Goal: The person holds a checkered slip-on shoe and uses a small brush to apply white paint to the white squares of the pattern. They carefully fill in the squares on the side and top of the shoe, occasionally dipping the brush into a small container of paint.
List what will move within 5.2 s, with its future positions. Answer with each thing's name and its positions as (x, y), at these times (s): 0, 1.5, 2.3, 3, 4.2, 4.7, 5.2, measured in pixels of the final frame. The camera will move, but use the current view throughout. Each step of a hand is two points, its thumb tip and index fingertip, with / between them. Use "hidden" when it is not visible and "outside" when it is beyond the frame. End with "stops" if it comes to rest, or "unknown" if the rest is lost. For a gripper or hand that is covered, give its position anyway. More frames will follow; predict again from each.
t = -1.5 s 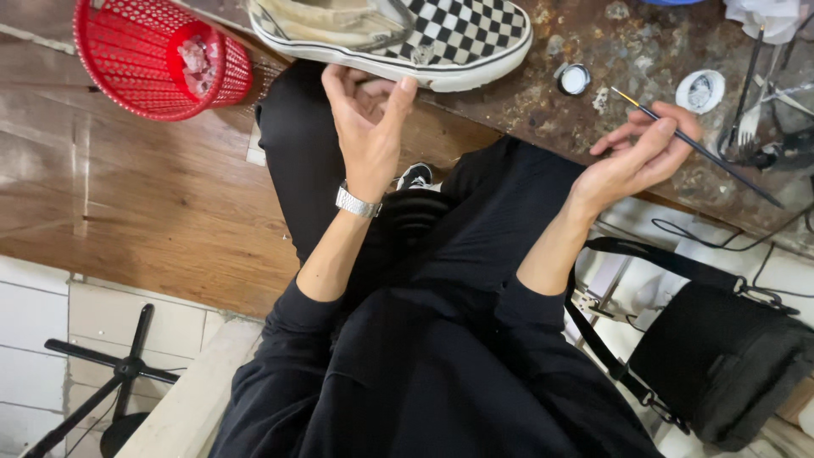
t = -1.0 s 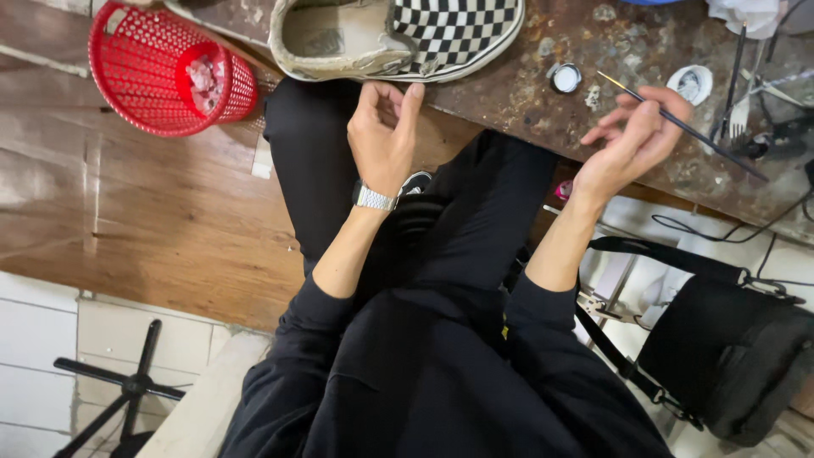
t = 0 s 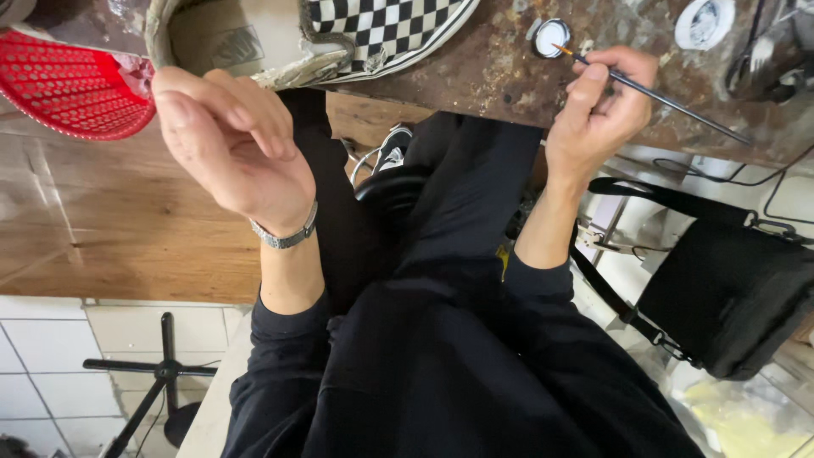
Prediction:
black-and-white checkered slip-on shoe: (312, 33) (312, 33) (312, 33) (312, 33) (312, 33) (338, 16) outside
thin dark blue paintbrush: (651, 94) (490, 64) (489, 63) (494, 70) (658, 64) (604, 60) (553, 51)
left hand: (181, 103)/(240, 119) (191, 33)/(246, 84) (191, 26)/(246, 79) (190, 25)/(245, 79) (139, 62)/outside (106, 52)/outside (124, 63)/(139, 20)
right hand: (606, 66)/(595, 61) (474, 45)/(473, 46) (473, 42)/(472, 44) (475, 46)/(472, 48) (625, 38)/(615, 40) (584, 41)/(566, 27) (520, 22)/(511, 29)

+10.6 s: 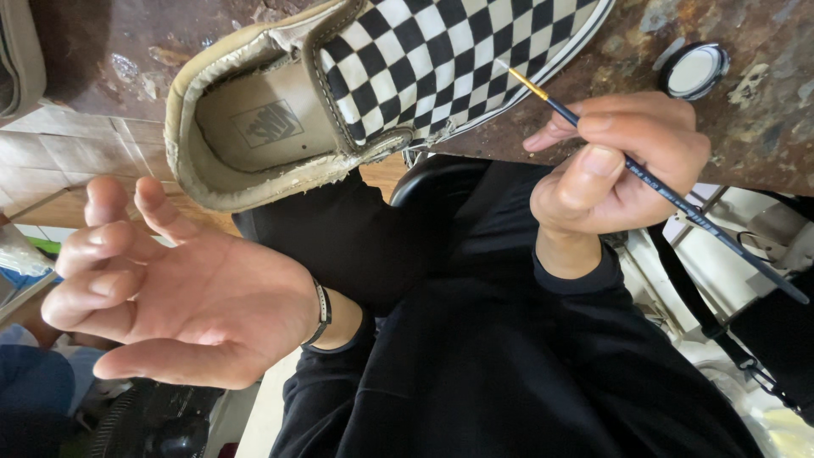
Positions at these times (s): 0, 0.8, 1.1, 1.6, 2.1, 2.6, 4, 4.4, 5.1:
thin dark blue paintbrush: (653, 182) (665, 182) (670, 183) (665, 189) (813, 177) outside (674, 166) stops
left hand: (100, 367)/(125, 291) (98, 368)/(129, 291) (102, 368)/(130, 291) (100, 370)/(130, 296) (129, 377)/(116, 290) (115, 374)/(129, 301) (103, 367)/(133, 292) stops
right hand: (606, 143)/(598, 121) (613, 138)/(606, 115) (618, 138)/(609, 116) (608, 143)/(597, 122) outside/(795, 132) outside/(807, 125) (632, 127)/(591, 109) stops

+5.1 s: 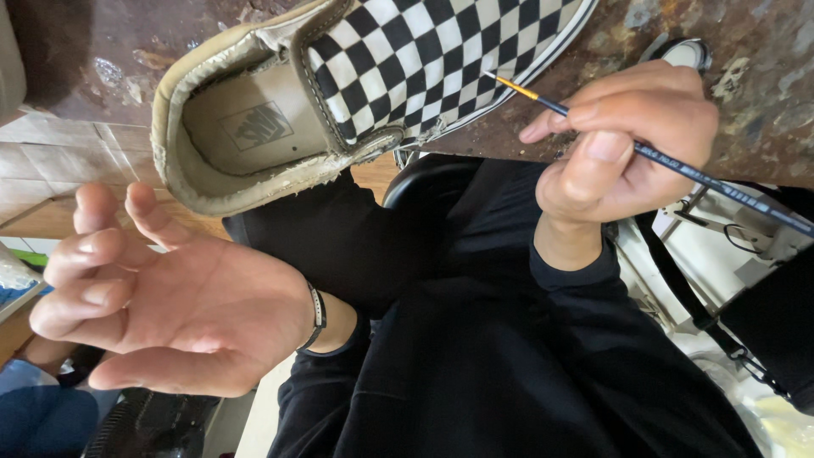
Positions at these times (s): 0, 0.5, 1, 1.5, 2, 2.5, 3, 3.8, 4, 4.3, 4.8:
thin dark blue paintbrush: (659, 156) (658, 157) (655, 156) (656, 155) (654, 156) (655, 154) (729, 172) (810, 164) (773, 139) (690, 131) (662, 146)
left hand: (91, 379)/(121, 303) (96, 376)/(120, 302) (90, 378)/(120, 301) (99, 374)/(123, 303) (92, 377)/(121, 300) (93, 376)/(117, 302) (95, 377)/(118, 303) (110, 381)/(120, 304) (98, 377)/(121, 307) (93, 370)/(121, 292) (95, 377)/(124, 300)
right hand: (617, 120)/(583, 105) (613, 123)/(572, 106) (613, 123)/(572, 106) (613, 116)/(569, 106) (608, 122)/(569, 106) (611, 120)/(571, 101) (744, 186)/(805, 129) outside/(800, 130) outside/(763, 114) (687, 115)/(647, 81) (636, 128)/(604, 88)

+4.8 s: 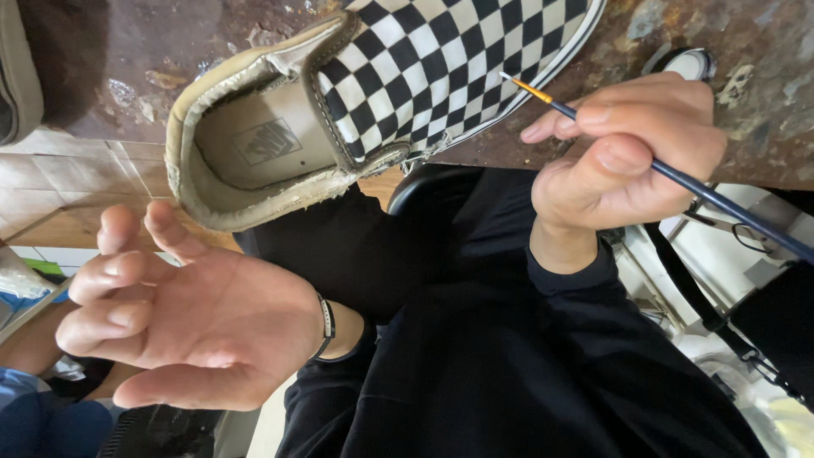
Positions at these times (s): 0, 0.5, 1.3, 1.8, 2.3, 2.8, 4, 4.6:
thin dark blue paintbrush: (661, 167) (659, 168) (657, 175) (658, 176) (660, 181) (656, 180) (653, 180) (654, 191)
right hand: (635, 151)/(604, 108) (628, 144)/(602, 109) (621, 150)/(594, 116) (619, 149)/(592, 112) (622, 154)/(599, 114) (610, 154)/(585, 116) (604, 153)/(580, 113) (595, 159)/(562, 116)

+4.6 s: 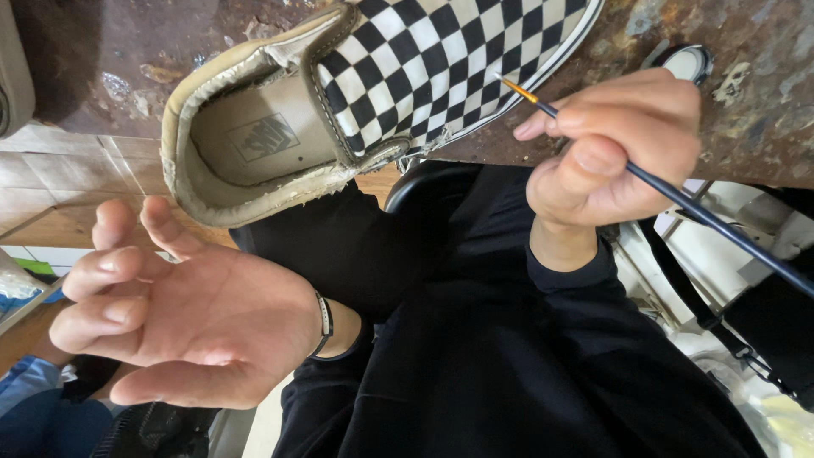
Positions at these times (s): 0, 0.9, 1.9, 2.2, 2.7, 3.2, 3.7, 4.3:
black-and-white checkered slip-on shoe: (369, 99) (369, 99) (352, 142) (390, 153) (415, 122) stops
thin dark blue paintbrush: (659, 184) (651, 199) outside outside outside outside (780, 27) (794, 92)
left hand: (111, 393)/(137, 319) (112, 393)/(135, 320) (119, 362)/(122, 197) (190, 418)/(252, 249) outside/(40, 169) (105, 44)/outside outside unknown
right hand: (600, 152)/(565, 111) (598, 172)/(559, 125) outside outside outside/(787, 147) outside (733, 6)/outside (776, 78)/(709, 52)

